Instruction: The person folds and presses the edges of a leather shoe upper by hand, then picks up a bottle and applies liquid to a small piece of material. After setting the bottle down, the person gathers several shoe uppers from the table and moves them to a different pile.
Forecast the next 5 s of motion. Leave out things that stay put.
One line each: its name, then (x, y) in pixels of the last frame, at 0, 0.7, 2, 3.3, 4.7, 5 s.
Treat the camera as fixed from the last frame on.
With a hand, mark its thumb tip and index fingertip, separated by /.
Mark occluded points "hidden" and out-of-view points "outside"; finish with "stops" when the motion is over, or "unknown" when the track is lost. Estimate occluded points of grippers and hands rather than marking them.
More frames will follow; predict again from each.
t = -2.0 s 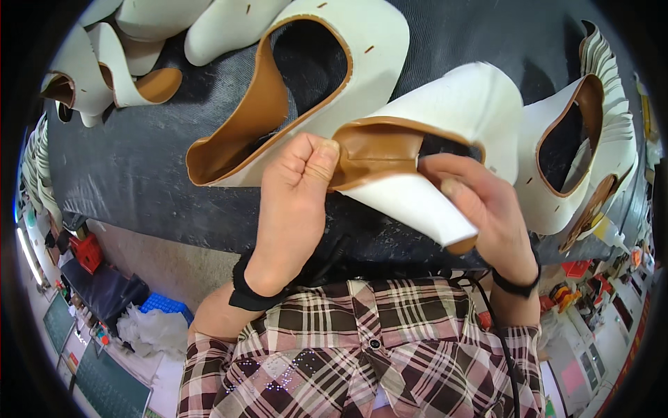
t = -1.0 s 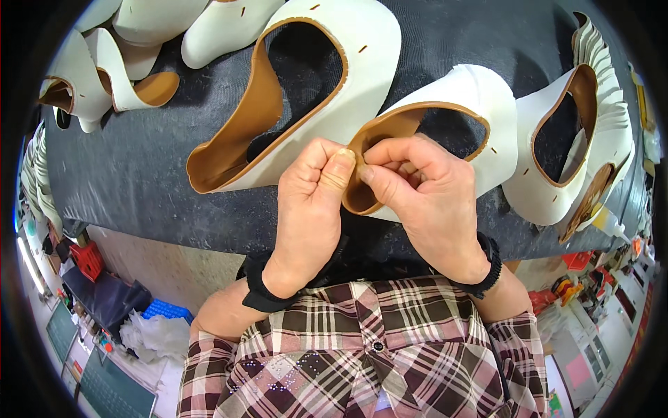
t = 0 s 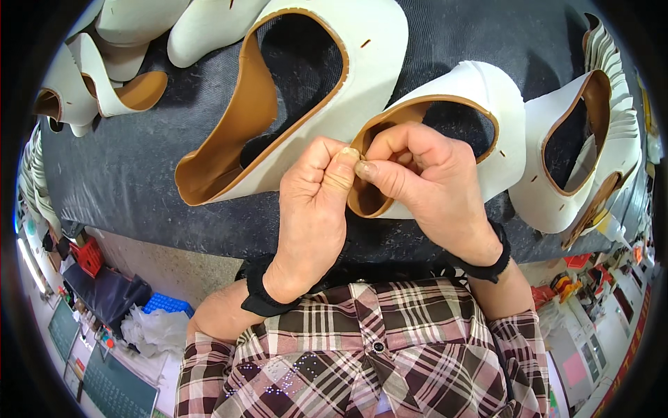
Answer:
white leather shoe upper with tan lining: (449, 123) (441, 124) (440, 156) (443, 132) outside outside
white leather shoe upper with tan lining: (297, 99) (297, 99) (297, 99) (297, 99) (470, 190) (562, 107)
left hand: (346, 150)/(355, 168) (336, 151)/(355, 159) (333, 156)/(354, 160) (294, 219)/(280, 193) (420, 343)/(433, 285) (435, 307)/(417, 202)
right hand: (369, 166)/(376, 163) (385, 156)/(390, 158) (407, 173)/(387, 151) (426, 177)/(406, 161) (516, 366)/(542, 258) (444, 255)/(453, 241)

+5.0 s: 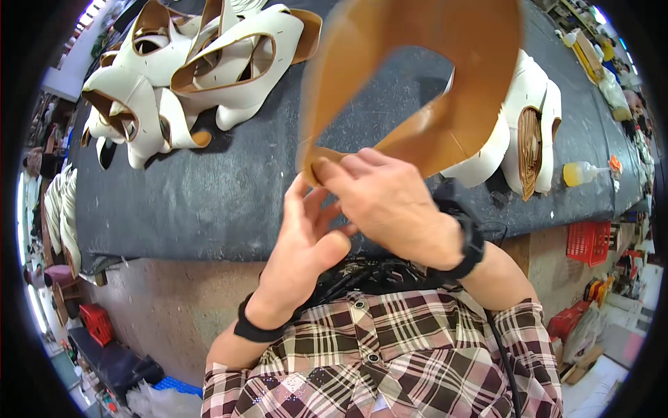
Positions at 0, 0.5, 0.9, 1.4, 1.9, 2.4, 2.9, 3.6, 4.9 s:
white leather shoe upper with tan lining: (412, 94) (349, 234) (356, 236) (365, 233) (368, 246) (368, 250) (361, 199) (363, 196) (367, 175)
left hand: (334, 212)/(317, 167) (263, 197)/(261, 177) (305, 206)/(285, 170) (303, 211)/(293, 178) (309, 234)/(308, 206) (308, 222)/(304, 201) (293, 210)/(284, 196) (293, 212)/(285, 188) (300, 184)/(297, 177)
right hand: (345, 196)/(334, 174) (385, 270)/(364, 256) (362, 188)/(345, 148) (322, 203)/(328, 190) (327, 220)/(332, 206) (324, 210)/(329, 195) (321, 219)/(319, 213) (311, 214)/(317, 210) (315, 189)/(320, 183)

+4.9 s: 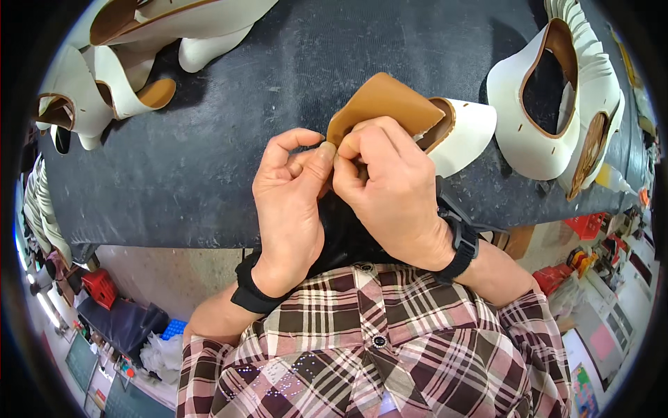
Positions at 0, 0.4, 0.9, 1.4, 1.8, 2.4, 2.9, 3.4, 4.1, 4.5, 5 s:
white leather shoe upper with tan lining: (407, 127) (405, 127) (408, 128) (408, 132) (407, 128) (409, 147) (399, 182) (388, 176) (383, 175) (377, 171) (367, 174)
left hand: (324, 150)/(316, 135) (319, 146)/(315, 137) (323, 149)/(319, 140) (326, 150)/(335, 153) (322, 146)/(334, 148) (326, 127)/(313, 130) (327, 144)/(329, 135) (313, 145)/(317, 139) (305, 144)/(309, 130) (283, 138)/(304, 135) (302, 152)/(285, 142)
right hand: (345, 156)/(356, 152) (345, 152)/(352, 140) (349, 153)/(358, 131) (342, 164)/(360, 154) (342, 156)/(364, 149) (390, 187)/(405, 189) (393, 161)/(401, 110) (378, 151)/(385, 117) (377, 150)/(382, 125) (371, 143)/(378, 121) (399, 182)/(405, 131)

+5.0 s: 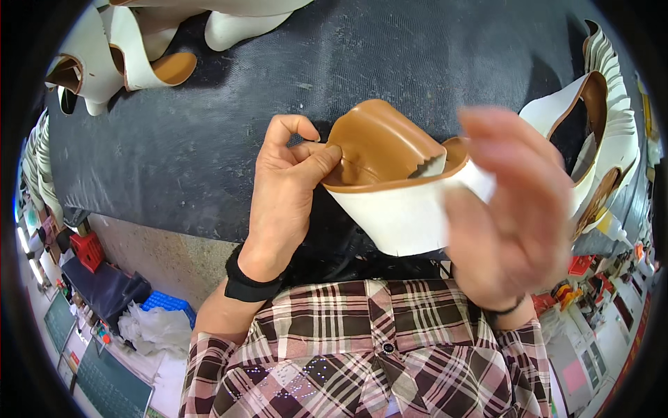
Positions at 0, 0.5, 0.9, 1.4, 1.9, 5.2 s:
white leather shoe upper with tan lining: (397, 180) (434, 183) (438, 198) (433, 194) (429, 182) hidden
left hand: (336, 146)/(320, 133) (352, 165)/(345, 138) (364, 180)/(351, 142) (345, 163)/(345, 136) (351, 159)/(345, 138) unknown
right hand: (445, 197)/(468, 155) (432, 227)/(437, 194) (417, 200)/(407, 165) (402, 197)/(416, 159) (396, 184)/(409, 161) unknown

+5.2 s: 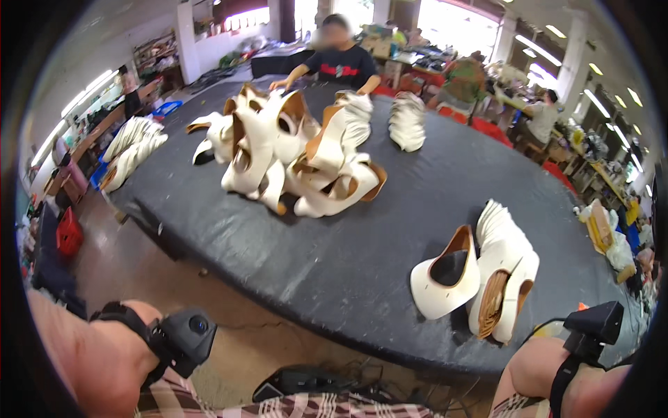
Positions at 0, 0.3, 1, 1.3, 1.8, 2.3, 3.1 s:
loose pile of white shoe uppers: (284, 155) (284, 155) (259, 142) (260, 124) (256, 120) (268, 114) (275, 106)

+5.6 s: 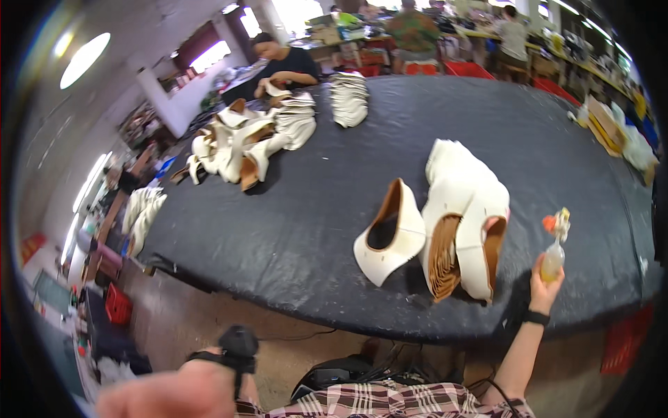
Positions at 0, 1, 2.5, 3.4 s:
squeeze bottle of yellow liquid: (552, 261) (332, 241) (480, 217) (432, 206)
small crumpled white and yellow rag: (563, 223) (350, 275) (393, 300) hidden
right hand: (560, 265)/(554, 254) (315, 256)/(326, 226) (492, 216)/(484, 200) (442, 200)/(411, 183)

